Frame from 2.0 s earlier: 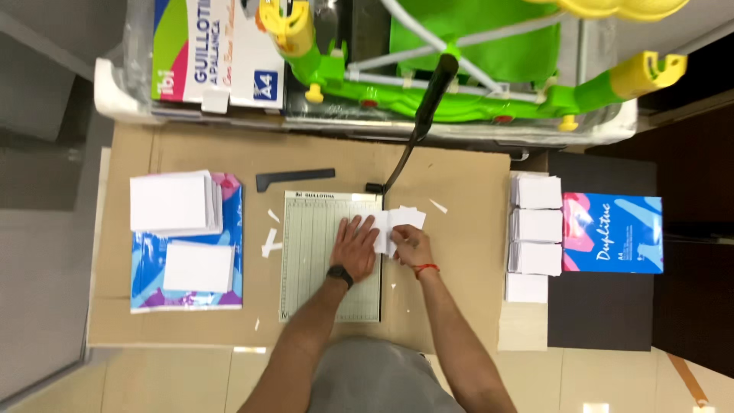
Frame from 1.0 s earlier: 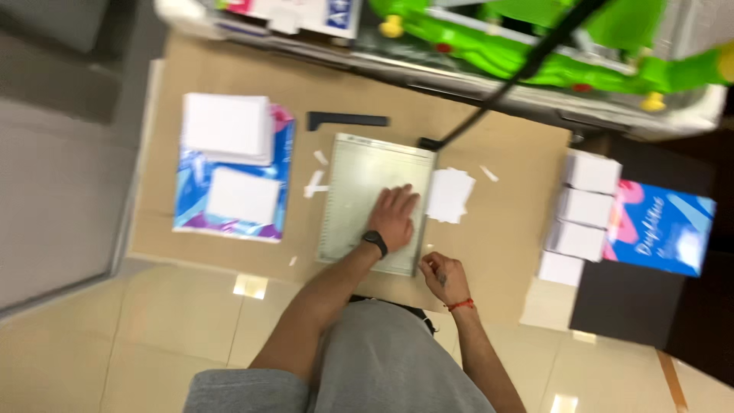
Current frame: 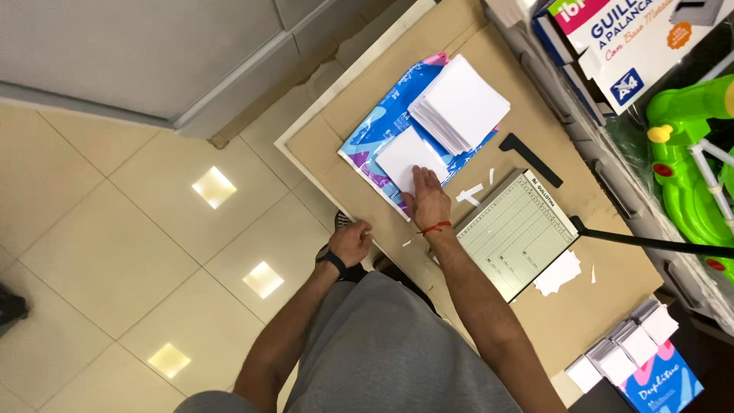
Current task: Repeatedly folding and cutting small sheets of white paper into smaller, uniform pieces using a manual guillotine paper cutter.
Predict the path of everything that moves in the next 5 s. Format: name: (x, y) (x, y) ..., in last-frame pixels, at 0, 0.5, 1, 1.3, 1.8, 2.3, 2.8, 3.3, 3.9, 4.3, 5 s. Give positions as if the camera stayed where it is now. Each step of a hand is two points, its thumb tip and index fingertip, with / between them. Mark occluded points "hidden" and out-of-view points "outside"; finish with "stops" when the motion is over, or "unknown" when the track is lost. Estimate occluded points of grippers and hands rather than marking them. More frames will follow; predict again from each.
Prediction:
thin bunch of white paper sheets: (411, 159) (411, 158) (481, 209) (510, 282) (508, 282) (515, 280) (502, 295) (531, 288) (552, 268) (551, 260) (553, 259)
left hand: (369, 235)/(370, 228) (365, 230)/(367, 223) (451, 232)/(447, 209) (498, 267)/(504, 268) (503, 271)/(507, 272) (514, 273)/(518, 272) (509, 277)/(513, 273) (529, 279)/(515, 271) (540, 258)/(551, 245) (535, 260)/(550, 251) (533, 259)/(548, 249)
right hand: (403, 193)/(415, 166) (405, 184)/(409, 177) (477, 220)/(485, 218) (519, 296)/(531, 294) (518, 293)/(524, 290) (523, 292)/(527, 287) (517, 299)/(521, 292) (538, 295)/(541, 293) (559, 274)/(555, 275) (562, 264)/(559, 263) (567, 265)/(564, 266)

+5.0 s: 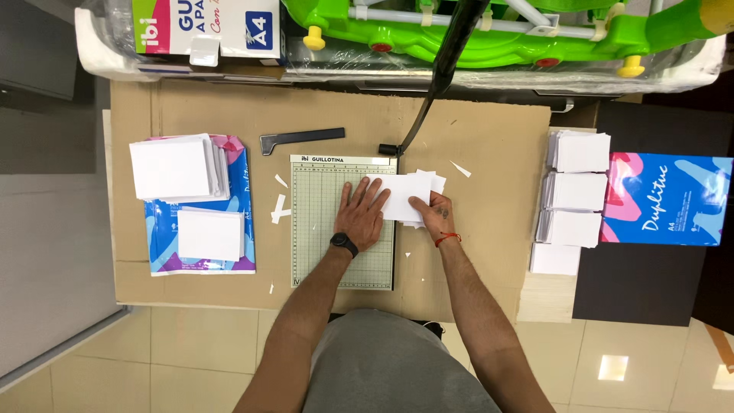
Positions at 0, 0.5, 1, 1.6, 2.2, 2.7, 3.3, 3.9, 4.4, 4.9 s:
black guillotine blade lever: (437, 85) (437, 85) (437, 85) (404, 241) (404, 232) (411, 250) (405, 236) (408, 232) (438, 64) (429, 70)
thin bunch of white paper sheets: (399, 196) (400, 196) (396, 197) (390, 200) (392, 198) (396, 200) (387, 201) (384, 195) stops
right hand: (403, 196)/(406, 197) (404, 196)/(408, 198) (444, 35)/outside (387, 336)/(398, 320) (384, 306)/(392, 317) (391, 324)/(410, 317) (389, 309)/(394, 310) (410, 279)/(429, 273) outside/(465, 24) (419, 192)/(421, 202)

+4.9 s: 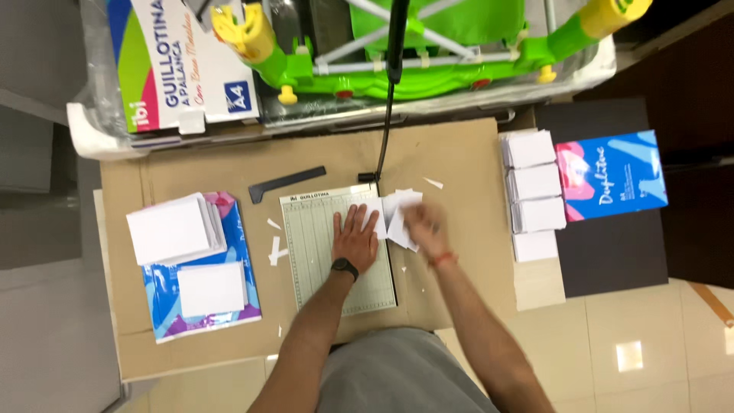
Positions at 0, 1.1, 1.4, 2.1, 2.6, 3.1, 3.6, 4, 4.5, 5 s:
bunch of small white paper pieces: (403, 218) (403, 218) (403, 218) (430, 229) (489, 310) (490, 335) (399, 303) (343, 303) (319, 330) (304, 376)
thin bunch of white paper sheets: (372, 218) (373, 223) (378, 223) (411, 217) hidden hidden hidden hidden hidden hidden
left hand: (376, 231)/(378, 208) (376, 239)/(379, 217) (380, 240)/(381, 217) (412, 240)/(421, 205) (476, 319)/(483, 290) (472, 337)/(459, 294) (395, 307)/(421, 287) (340, 309)/(378, 274) (325, 306)/(354, 291) (306, 340)/(344, 348)
right hand: (406, 208)/(409, 216) (391, 240)/(393, 250) (392, 240)/(395, 242) (467, 306)/(465, 311) (499, 327)/(490, 326) (487, 341)/(491, 337) (398, 320)/(400, 314) (356, 321)/(357, 326) (324, 327)/(328, 299) (313, 350)/(292, 326)

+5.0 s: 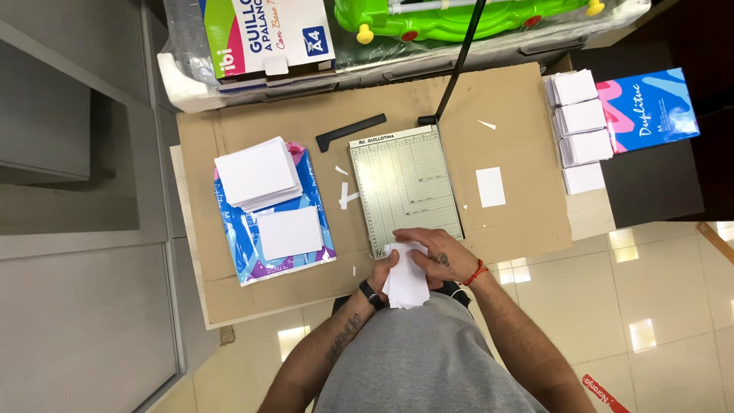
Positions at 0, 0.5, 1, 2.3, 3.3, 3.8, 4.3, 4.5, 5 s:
bunch of small white paper pieces: (406, 275) (410, 277) (414, 278) (452, 239) (443, 218) (413, 207) (415, 207) (421, 214) (503, 225)
left hand: (401, 247)/(433, 255) (415, 273)/(438, 266) (420, 267)/(438, 261) (462, 225)/(461, 213) (446, 228)/(437, 213) (403, 213)/(401, 198) (411, 209)/(401, 195) (422, 211)/(417, 208) (504, 218)/(491, 217)
right hand: (413, 249)/(392, 230) (420, 268)/(396, 240) (424, 275)/(404, 242) (490, 190)/(488, 186) (455, 211)/(452, 208) (422, 206)/(417, 199) (425, 207)/(421, 201) (432, 216)/(432, 211) (513, 228)/(511, 228)

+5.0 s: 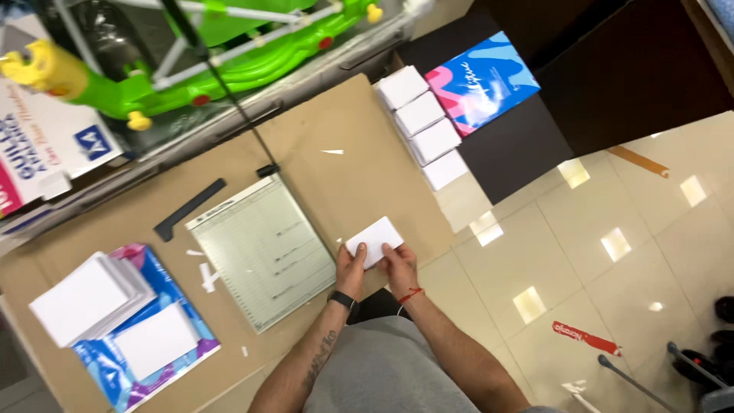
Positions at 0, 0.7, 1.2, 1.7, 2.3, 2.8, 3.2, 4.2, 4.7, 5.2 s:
bunch of small white paper pieces: (374, 242) (447, 171) (436, 166) stops
small stack of white paper sheets: (156, 341) (156, 341) (156, 341) (156, 341) (156, 341) (137, 340) (135, 339) (132, 341) (123, 349) (130, 343)
left hand: (364, 239)/(359, 238) (378, 250)/(382, 252) (362, 264)/(368, 273) (220, 351)/(227, 342) (169, 397)/(174, 388) (152, 395)/(151, 386) (130, 386)/(106, 385) (126, 379)/(111, 380) (111, 386)/(100, 386) (116, 387)/(105, 387)
right hand: (386, 240)/(386, 240) (458, 169)/(454, 175) (409, 221)/(405, 224) (203, 341)/(220, 335) (157, 369)/(136, 346) (150, 375)/(134, 347) (158, 362)/(140, 340) (131, 369)/(125, 340) (124, 385)/(125, 340) (143, 356)/(130, 335)

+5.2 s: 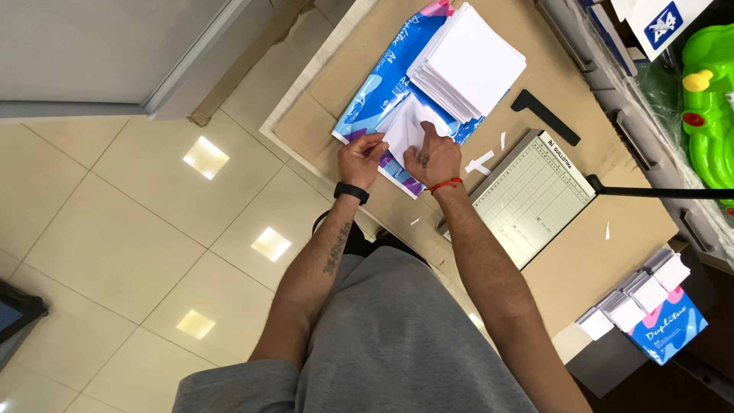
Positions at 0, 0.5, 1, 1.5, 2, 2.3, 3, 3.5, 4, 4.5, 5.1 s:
left hand: (386, 145)/(385, 135) (392, 144)/(392, 134) (389, 145)/(387, 134) (388, 146)/(382, 129) (386, 152)/(376, 132) (386, 146)/(379, 134) (394, 142)/(391, 134) (394, 142)/(390, 135) (400, 146)/(398, 147) (396, 144)/(396, 141) (395, 145)/(394, 142)
right hand: (407, 149)/(420, 125) (391, 151)/(419, 126) (404, 147)/(414, 130) (398, 150)/(417, 129) (400, 146)/(418, 128) (399, 146)/(419, 127) (393, 151)/(419, 127) stops

